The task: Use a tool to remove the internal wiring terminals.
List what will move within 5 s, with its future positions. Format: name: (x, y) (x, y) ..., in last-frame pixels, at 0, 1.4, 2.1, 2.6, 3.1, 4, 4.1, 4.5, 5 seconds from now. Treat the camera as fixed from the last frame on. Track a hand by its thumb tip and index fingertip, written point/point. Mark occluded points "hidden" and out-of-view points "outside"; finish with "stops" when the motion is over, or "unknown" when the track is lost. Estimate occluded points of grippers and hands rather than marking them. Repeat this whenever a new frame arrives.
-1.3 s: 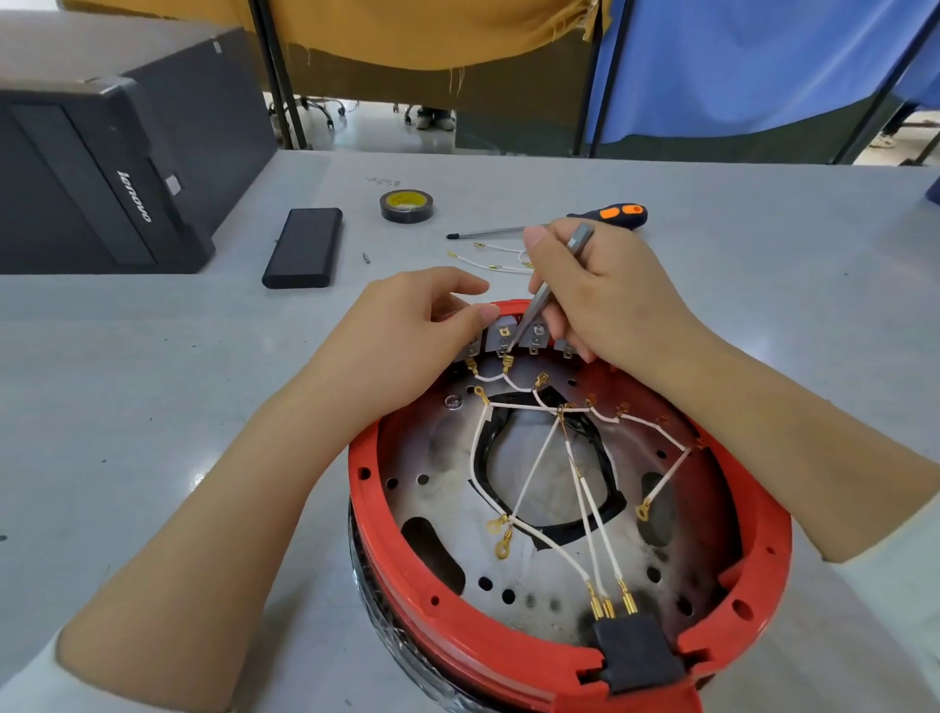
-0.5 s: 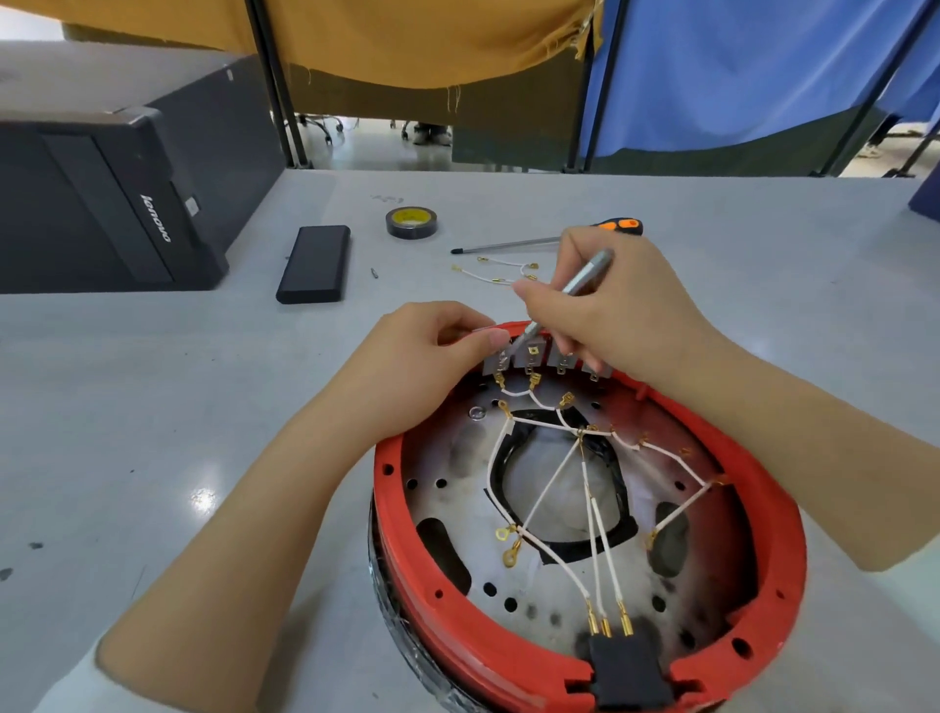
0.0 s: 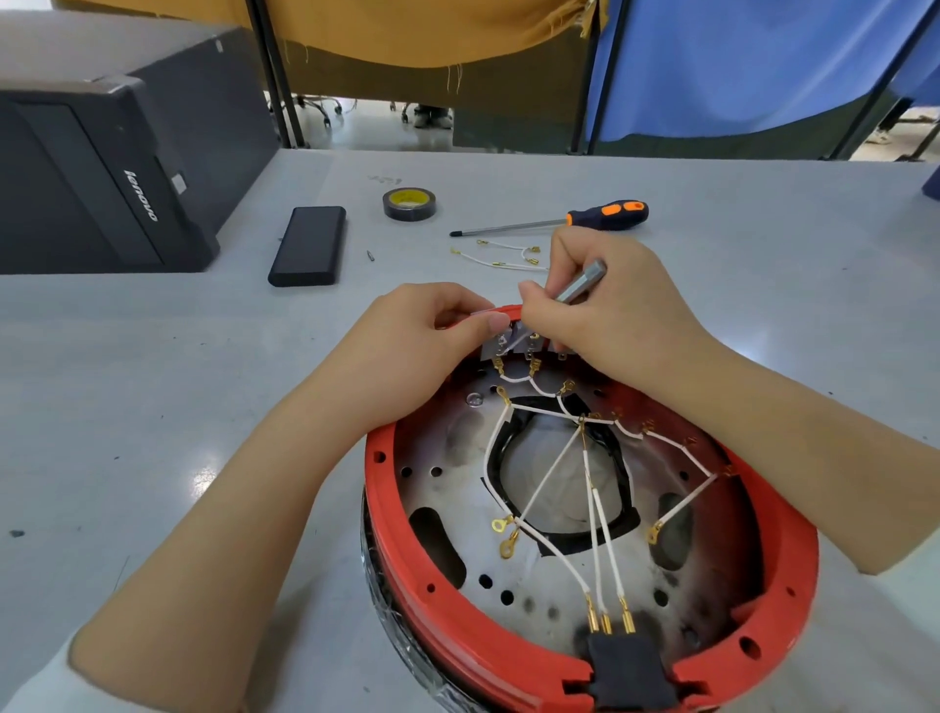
silver precision screwdriver: (557, 301) (545, 286) (531, 297) (557, 277) (601, 313) (659, 251) (645, 257) (661, 244) (666, 266)
short white wire with brass terminals: (574, 416) (574, 416) (574, 416) (574, 416) (572, 412) (584, 351) (580, 347) (591, 333) (590, 313)
left hand: (507, 309)/(514, 320) (509, 310)/(510, 322) (508, 313)/(503, 323) (508, 310)/(508, 320) (504, 312)/(506, 316) (498, 245)/(509, 248) (527, 267)/(531, 264) (533, 303)/(529, 322) (508, 271)/(500, 298)
right hand: (516, 283)/(562, 297) (521, 277)/(548, 284) (505, 274)/(536, 296) (523, 235)/(557, 261) (539, 375)/(539, 364) (571, 322)/(607, 329) (575, 322)/(601, 338) (566, 318)/(605, 312) (568, 326)/(596, 311)

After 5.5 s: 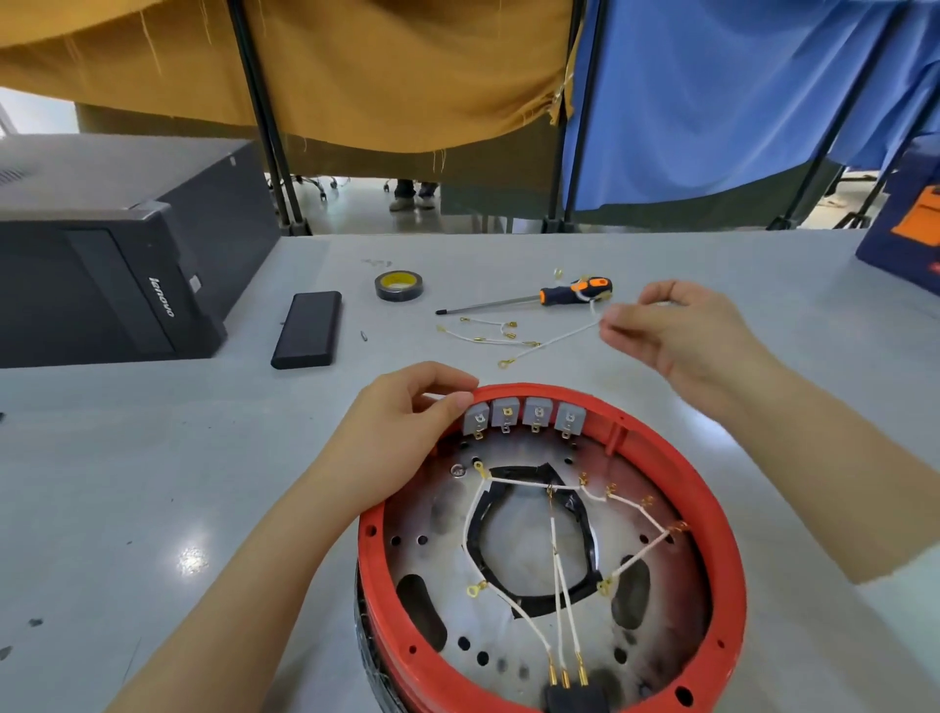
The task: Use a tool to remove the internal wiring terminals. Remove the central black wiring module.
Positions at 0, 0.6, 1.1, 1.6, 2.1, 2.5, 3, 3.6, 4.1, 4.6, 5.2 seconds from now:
silver precision screwdriver: hidden hidden (514, 352) (605, 326) (520, 329) (592, 331) (527, 332) (595, 351) (552, 343) (553, 358) (569, 375)
round red cooker base: (549, 567) (556, 558) (551, 577) (543, 532) (538, 563) (545, 535) (548, 558) (521, 564) (528, 585) (535, 576) (539, 571)
short white wire with brass terminals: (590, 323) (512, 343) (513, 373) stops
left hand: (468, 390)/(483, 384) (467, 391)/(485, 385) (460, 378)/(467, 356) (473, 395)/(484, 367) (441, 411)/(467, 361) (451, 397)/(465, 366) (459, 403)/(466, 362) (452, 401)/(471, 373) (441, 402)/(471, 379) (480, 390)/(501, 378) (480, 395)/(504, 377)
right hand: (605, 315)/(638, 298) (531, 349)/(535, 330) (472, 422)/(467, 390) (552, 390)/(583, 380) (491, 400)/(502, 378) (591, 380)/(596, 381) (503, 389)/(516, 375) (555, 399)/(593, 403) (552, 291)/(507, 356) (506, 336)/(532, 369) (519, 376)/(551, 384)

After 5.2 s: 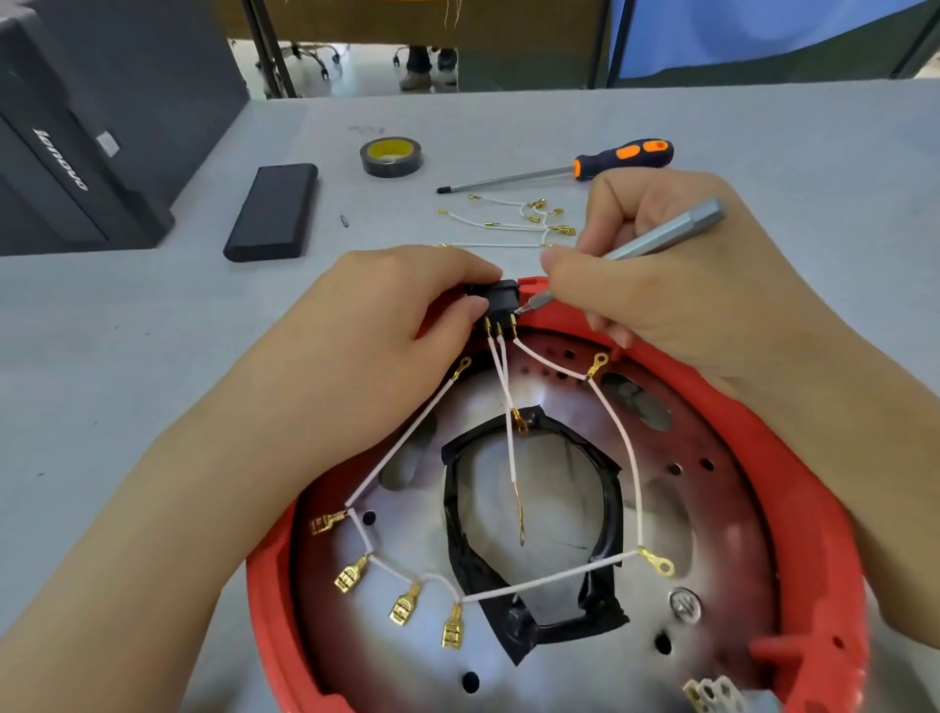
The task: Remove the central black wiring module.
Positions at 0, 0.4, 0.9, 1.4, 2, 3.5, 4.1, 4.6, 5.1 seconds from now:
silver precision screwdriver: (620, 256) (612, 253) (580, 247) (599, 234) (613, 218) (596, 233) stops
right hand: (540, 259)/(590, 272) (524, 256)/(576, 269) (501, 248)/(554, 279) (513, 235)/(566, 260) (529, 206)/(584, 246) (518, 230)/(567, 263) (515, 231)/(562, 263) (526, 220)/(577, 256) (522, 219)/(574, 256)

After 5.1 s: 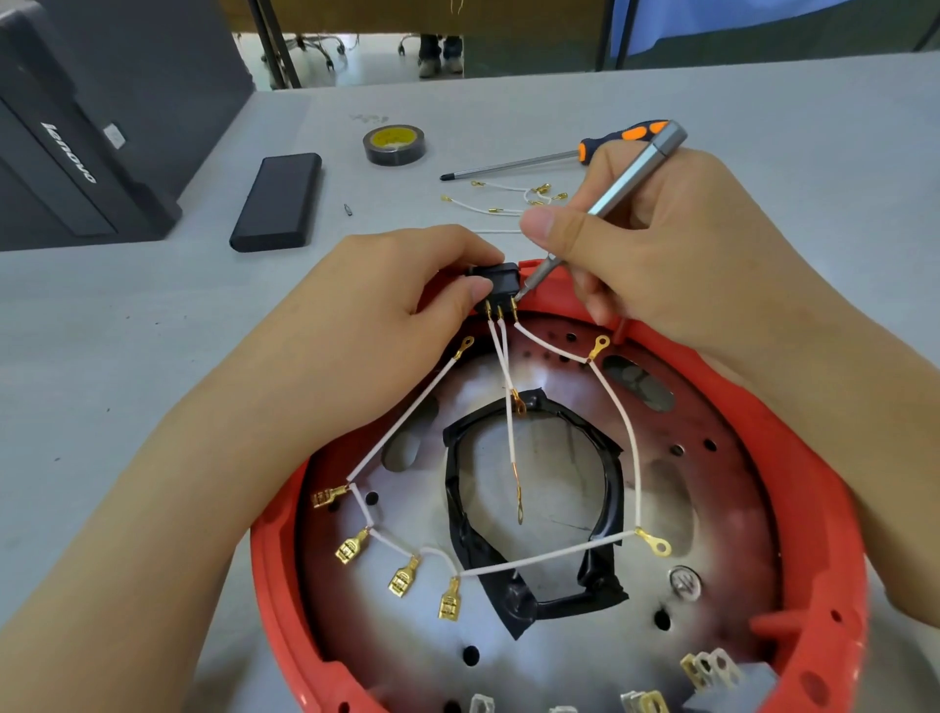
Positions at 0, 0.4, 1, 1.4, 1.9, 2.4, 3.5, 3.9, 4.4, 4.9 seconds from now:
silver precision screwdriver: (599, 209) (597, 216) (603, 206) (593, 209) (569, 195) (578, 187) (568, 191) (562, 194) (561, 185) (565, 187)
right hand: (521, 201)/(573, 237) (522, 209)/(577, 248) (524, 200)/(576, 240) (515, 204)/(563, 240) (502, 190)/(532, 238) (517, 176)/(550, 208) (509, 181)/(545, 210) (509, 182)/(522, 228) (500, 182)/(536, 206) (494, 189)/(533, 213)

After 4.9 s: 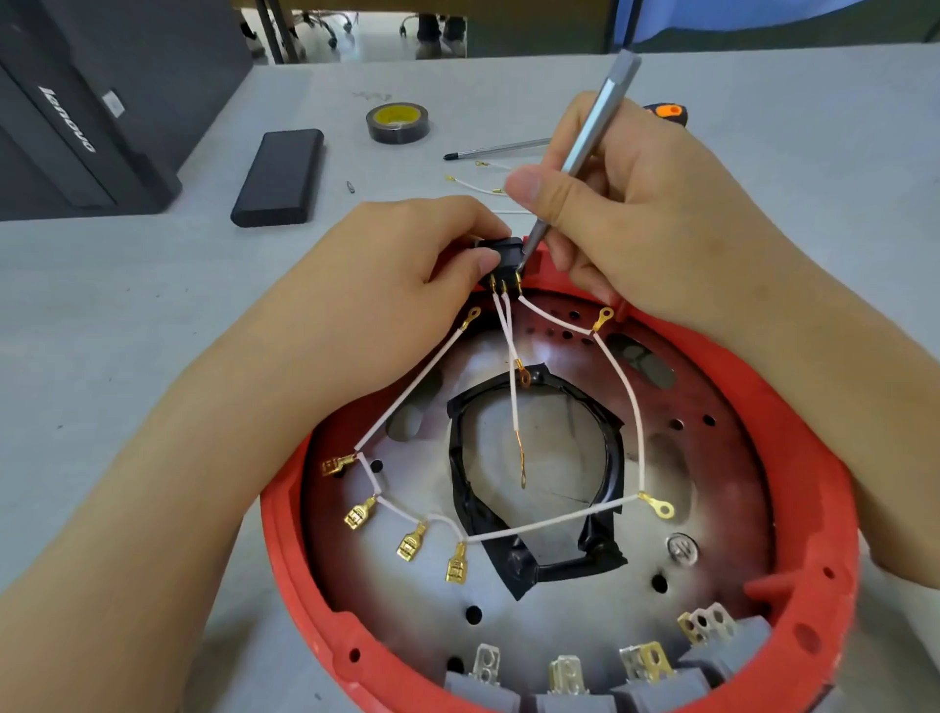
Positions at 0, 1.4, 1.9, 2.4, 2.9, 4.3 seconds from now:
silver precision screwdriver: (576, 159) (564, 160) (556, 158) (567, 147) (552, 157) (594, 311)
long white wire with brass terminals: (526, 526) (526, 526) (526, 526) (526, 526) (526, 526) (526, 555)
right hand: (504, 161)/(543, 185) (504, 155)/(548, 181) (498, 144)/(535, 176) (509, 139)/(545, 175) (495, 141)/(531, 183) (537, 368)/(567, 341)

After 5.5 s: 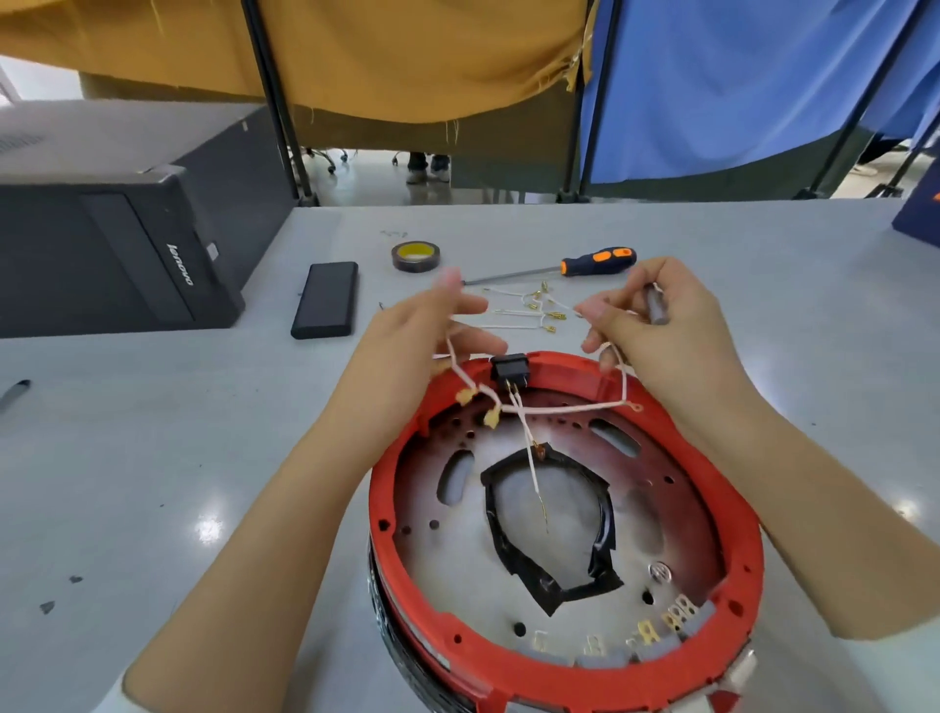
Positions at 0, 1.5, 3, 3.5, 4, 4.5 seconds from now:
silver precision screwdriver: (655, 303) (579, 279) (571, 329) (576, 309) (569, 330) (561, 327)
long white wire with brass terminals: (543, 409) (525, 316) (507, 309) stops
left hand: (446, 269)/(493, 308) (491, 326)/(500, 312) (497, 356)/(533, 357) (496, 362)/(526, 351) (496, 363)/(536, 352) (495, 362)/(534, 346)
right hand: (587, 303)/(625, 292) (563, 306)/(564, 284) (527, 311)/(560, 337) (545, 309)/(549, 312) (521, 317)/(562, 340) (515, 326)/(553, 342)

